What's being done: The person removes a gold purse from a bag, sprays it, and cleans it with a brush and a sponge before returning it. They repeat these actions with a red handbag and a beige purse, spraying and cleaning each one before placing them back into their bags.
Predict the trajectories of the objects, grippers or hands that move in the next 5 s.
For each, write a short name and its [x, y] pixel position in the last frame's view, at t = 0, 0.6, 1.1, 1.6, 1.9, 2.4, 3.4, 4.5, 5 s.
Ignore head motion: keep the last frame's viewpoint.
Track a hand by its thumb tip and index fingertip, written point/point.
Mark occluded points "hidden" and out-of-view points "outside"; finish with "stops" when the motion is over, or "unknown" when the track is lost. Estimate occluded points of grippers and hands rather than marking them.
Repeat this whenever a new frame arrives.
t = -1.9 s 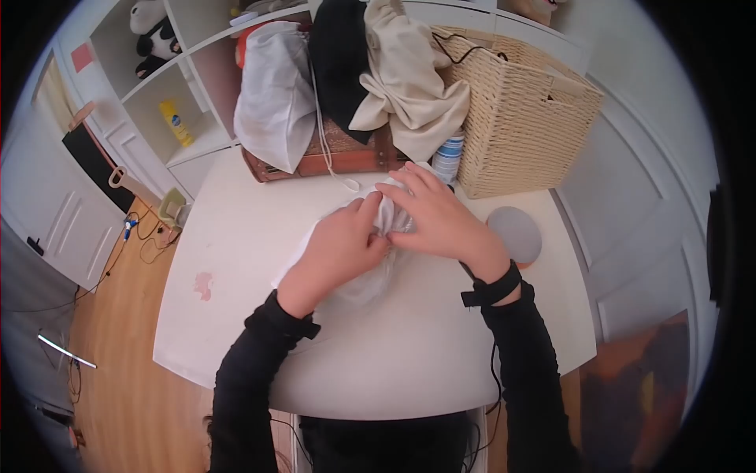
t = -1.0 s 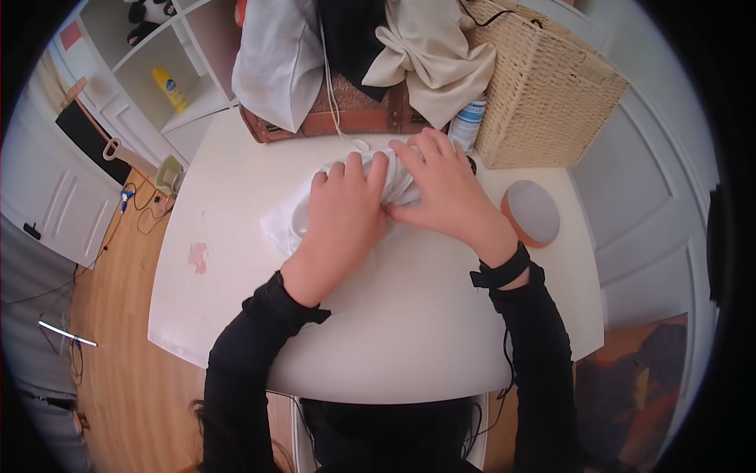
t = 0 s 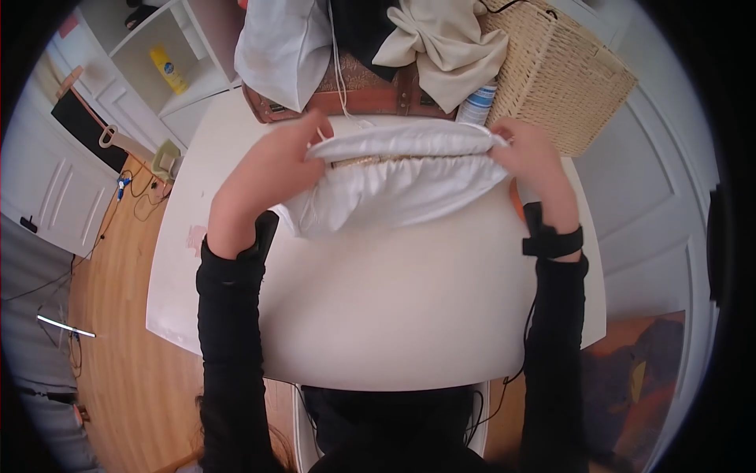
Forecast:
white satin drawstring bag: [390, 183] [385, 214] [399, 209] [388, 228] [393, 217] [313, 158] [227, 178] [260, 177] [260, 177]
gold purse with chain strap: [360, 162] [403, 185] [409, 185] [391, 198] [430, 183] [603, 167] [472, 261] [479, 224] [481, 227]
left hand: [312, 162]/[324, 135] [354, 178]/[373, 160] [362, 185]/[384, 145] [345, 175]/[374, 146] [350, 160]/[369, 131] [229, 115]/[231, 96] [286, 176]/[290, 155] [439, 248]/[465, 205] [436, 248]/[465, 208]
right hand: [493, 145]/[493, 125] [429, 179]/[416, 151] [444, 172]/[428, 150] [409, 213]/[397, 162] [452, 196]/[456, 137] [673, 214]/[686, 154] [511, 240]/[493, 230] [467, 108]/[485, 78] [466, 109]/[481, 76]

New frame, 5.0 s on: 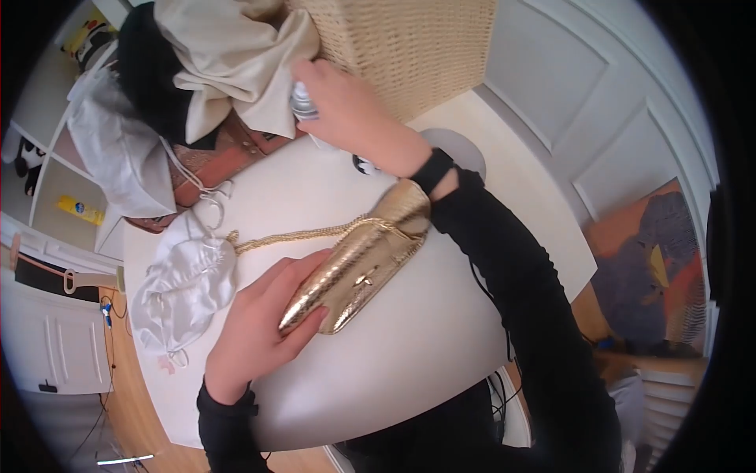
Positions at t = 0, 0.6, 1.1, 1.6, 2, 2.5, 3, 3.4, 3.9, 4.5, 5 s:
gold purse with chain strap: [360, 263] [356, 347] [347, 361] [314, 319] [290, 313] [269, 295] [269, 302] [265, 303] [257, 326] [264, 350] [272, 335]
blue and white spray can: [310, 114] outside outside outside [280, 388] [313, 335] [321, 329] [308, 344] [297, 352] [296, 386] [237, 413]
left hand: [320, 311]/[326, 256] [305, 356]/[317, 313] [301, 365]/[302, 320] [273, 332]/[275, 280] [257, 335]/[258, 283] [240, 319]/[239, 272] [243, 323]/[242, 285] [240, 318]/[242, 277] [239, 323]/[242, 283] [246, 357]/[246, 308] [239, 333]/[259, 306]
right hand: [301, 120]/[293, 76] [533, 359]/[622, 286] [454, 385]/[477, 363] [416, 386]/[424, 408] [385, 310]/[368, 326] [388, 284]/[353, 301] [392, 299]/[339, 305] [384, 301]/[339, 309] [361, 260]/[299, 257] [348, 307]/[298, 317] [289, 347]/[239, 366]

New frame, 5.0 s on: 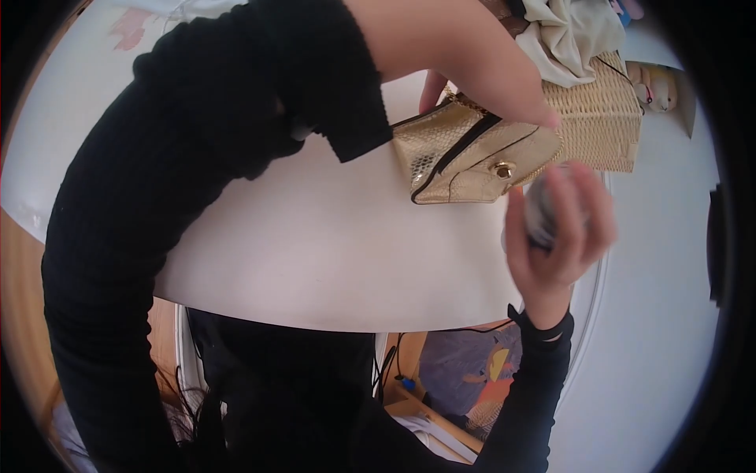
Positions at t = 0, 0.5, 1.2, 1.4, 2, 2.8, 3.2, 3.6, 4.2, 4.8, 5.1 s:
gold purse with chain strap: [472, 154] [495, 151] [528, 210] [534, 202] [494, 172] [484, 148] [477, 143] [477, 139] [497, 149] stops
blue and white spray can: [543, 215] [469, 233] [505, 284] [528, 248] [473, 268] [483, 261] [547, 215] [500, 244] [544, 88] [545, 94] [533, 87]
left hand: [532, 137]/[497, 127] [549, 141]/[513, 113] [540, 168]/[577, 143] [523, 264]/[564, 179] [509, 127]/[540, 102] [491, 122]/[517, 86] [485, 115]/[504, 77] [480, 113]/[502, 78] [503, 138]/[516, 99] [493, 139]/[509, 95] [497, 139]/[512, 97]
right hand: [518, 191]/[533, 163] [445, 239]/[427, 226] [515, 295]/[528, 301] [539, 260]/[563, 272] [473, 269]/[491, 273] [483, 264]/[505, 255] [531, 216]/[548, 200] [505, 251]/[522, 248] [545, 80]/[569, 69] [560, 90]/[578, 78] [502, 134]/[507, 120]

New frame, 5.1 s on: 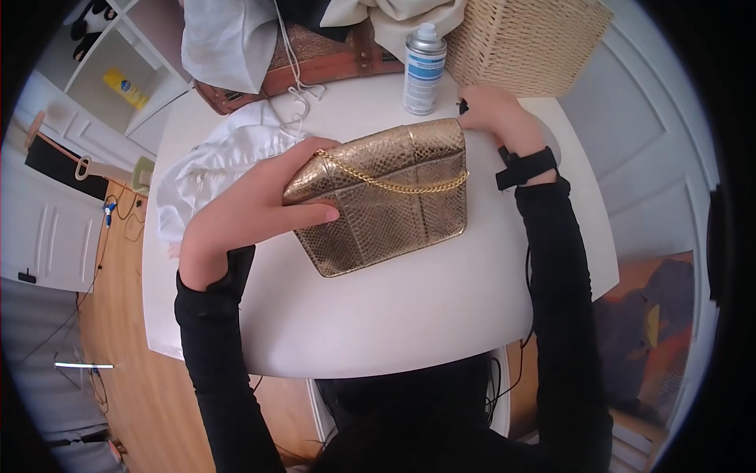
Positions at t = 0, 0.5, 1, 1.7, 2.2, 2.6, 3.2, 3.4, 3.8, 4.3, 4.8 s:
gold purse with chain strap: [382, 196] [378, 195] [373, 188] [372, 184] stops
round black brush with white bristles: [467, 109] [500, 119] [443, 195] [458, 182] [435, 209] [456, 170] [454, 178] [440, 219] [445, 203] [443, 199] [453, 187]
left hand: [336, 215]/[346, 154] [334, 210]/[343, 153] [331, 200]/[339, 147] [331, 196]/[337, 146] [331, 193]/[337, 144] [330, 190]/[334, 143] [329, 187]/[333, 141] stops
right hand: [464, 121]/[463, 101] [494, 121]/[493, 98] [446, 221]/[434, 177] [443, 227]/[442, 189] [432, 246]/[421, 204] [447, 205]/[440, 165] [442, 213]/[441, 168] [435, 248]/[424, 207] [439, 231]/[433, 186] [435, 226]/[432, 182] [441, 210]/[444, 166]

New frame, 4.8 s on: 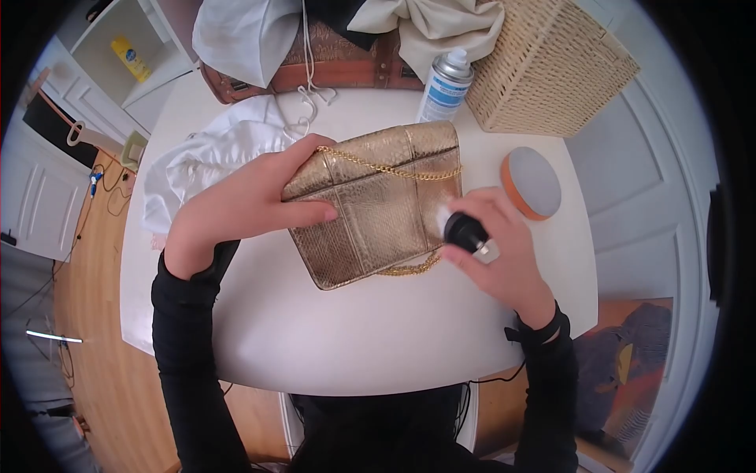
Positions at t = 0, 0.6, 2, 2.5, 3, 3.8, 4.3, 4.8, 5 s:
gold purse with chain strap: [376, 205] [378, 208] [381, 212] [381, 213] [386, 216] [398, 226] [405, 230] [413, 218] [412, 217]
round black brush with white bristles: [462, 229] [470, 215] [441, 260] [440, 256] [496, 187] [494, 220] [528, 210] [516, 185] [539, 178]
left hand: [335, 213]/[341, 157] [334, 217]/[340, 162] [340, 225]/[342, 167] [341, 227]/[343, 167] [335, 234]/[348, 163] [350, 240]/[371, 174] [354, 247]/[386, 165] [359, 239]/[392, 152] [361, 239]/[389, 161]
right hand: [444, 248]/[456, 206] [441, 249]/[454, 211] [428, 285]/[427, 244] [426, 279]/[431, 243] [475, 205]/[494, 168] [471, 240]/[482, 204] [507, 234]/[514, 187] [497, 196]/[500, 170] [515, 187]/[526, 162]

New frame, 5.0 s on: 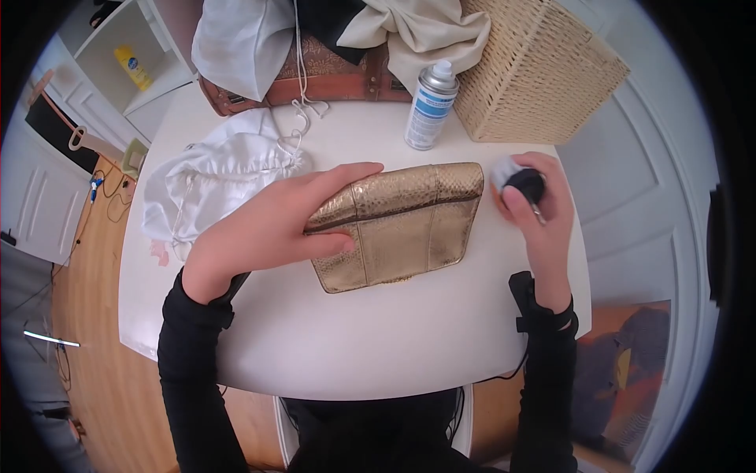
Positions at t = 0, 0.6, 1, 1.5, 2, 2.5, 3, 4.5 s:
gold purse with chain strap: [395, 225] [389, 218] [390, 218] [389, 218] [395, 219] [397, 219] [393, 218] [404, 212]
round black brush with white bristles: [521, 184] [477, 206] [431, 242] [441, 239] [431, 246] [400, 274] [379, 273] [488, 190]
right hand: [497, 194]/[508, 169] [448, 231]/[475, 194] [413, 268]/[426, 226] [422, 267]/[435, 225] [420, 276]/[430, 231] [399, 303]/[396, 265] [378, 298]/[378, 261] [462, 206]/[492, 179]

